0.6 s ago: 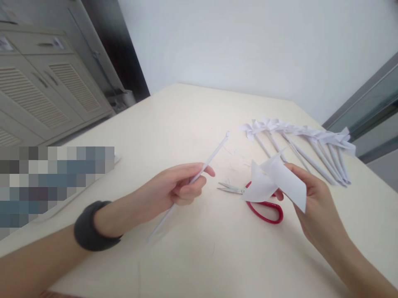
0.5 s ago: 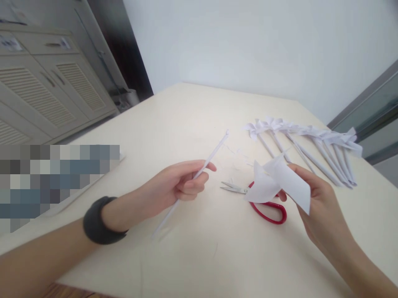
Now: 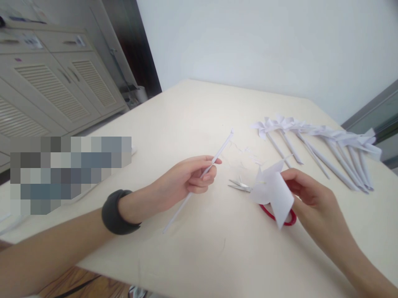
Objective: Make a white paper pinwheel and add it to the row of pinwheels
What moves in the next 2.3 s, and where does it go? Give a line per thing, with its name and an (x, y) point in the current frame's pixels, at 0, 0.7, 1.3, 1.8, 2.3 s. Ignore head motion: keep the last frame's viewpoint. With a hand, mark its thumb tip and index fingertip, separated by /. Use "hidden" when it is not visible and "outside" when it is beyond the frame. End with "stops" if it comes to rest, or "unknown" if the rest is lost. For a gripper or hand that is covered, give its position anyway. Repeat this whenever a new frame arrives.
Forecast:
rolled white paper stick: (198, 181) (204, 185) (214, 173) stops
white paper pinwheel head: (272, 188) (235, 198) stops
red-handled scissors: (262, 197) (262, 194) (280, 179) (297, 187) (298, 190)
left hand: (215, 165)/(221, 168) (212, 162)/(219, 163) (212, 176)/(229, 161) (215, 174)/(229, 171) (216, 176)/(230, 173)
right hand: (279, 188)/(275, 189) (273, 191)/(266, 188) (282, 183)/(282, 179) (282, 188)/(293, 189) (284, 195)/(286, 192)

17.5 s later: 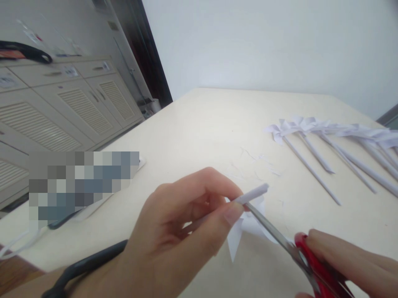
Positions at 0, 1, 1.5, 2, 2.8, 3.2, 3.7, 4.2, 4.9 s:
rolled white paper stick: (196, 224) (198, 225) (192, 220) (194, 224) (207, 233) (228, 250) (235, 256) (249, 268) (250, 269)
white paper pinwheel head: (250, 223) (250, 223) (250, 223) (250, 223) (263, 234) (267, 234) hidden hidden hidden
left hand: (237, 209)/(246, 218) (238, 205)/(243, 217) (223, 195)/(237, 204) (231, 182)/(246, 205) (252, 203)/(244, 215) (258, 210)/(240, 222) (261, 224)/(241, 229) (270, 242)/(258, 245) (271, 244)/(259, 247)

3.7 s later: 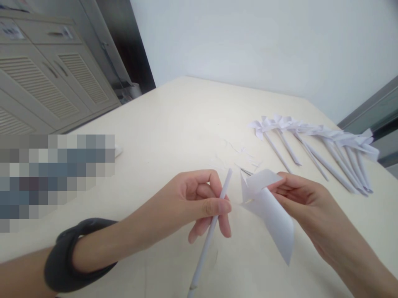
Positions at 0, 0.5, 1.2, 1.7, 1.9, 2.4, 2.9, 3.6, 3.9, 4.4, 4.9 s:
rolled white paper stick: (211, 233) (223, 242) (224, 243) (222, 243) (223, 243) (222, 243) (221, 244) (218, 243) (218, 244) (215, 246) (211, 249)
left hand: (236, 204)/(217, 210) (243, 220)/(232, 223) (243, 221)/(233, 224) (245, 220)/(233, 223) (245, 221)/(234, 224) (243, 222)/(229, 229) (242, 222)/(228, 233) (238, 217)/(231, 241) (238, 217)/(233, 242) (235, 220)/(228, 248) (232, 221)/(219, 251)
right hand: (264, 194)/(264, 195) (258, 207)/(264, 209) (262, 207)/(266, 212) (260, 209)/(267, 212) (261, 208)/(269, 213) (255, 213)/(261, 215) (255, 217)/(264, 218) (267, 216)/(275, 214) (267, 218)/(277, 220) (260, 219)/(271, 224) (263, 226)/(284, 237)

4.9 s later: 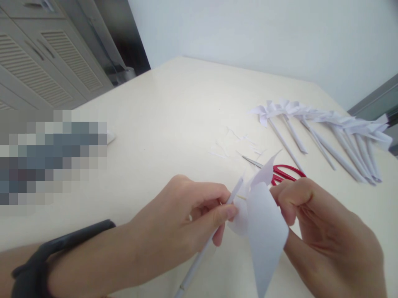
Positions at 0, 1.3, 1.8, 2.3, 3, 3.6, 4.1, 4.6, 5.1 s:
rolled white paper stick: (210, 239) hidden hidden hidden (231, 210) (207, 234) (211, 236) (228, 224) (251, 191)
white paper pinwheel head: (259, 209) hidden hidden (256, 211) (246, 205) (251, 187) (248, 168) (237, 136) (253, 99)
left hand: (233, 210)/(218, 241) (226, 228)/(216, 248) (212, 233)/(221, 242) (211, 232)/(213, 248) (213, 221)/(221, 232) (229, 214)/(221, 225) (241, 205)/(244, 226) (247, 170)/(246, 188) (256, 153)/(258, 156)

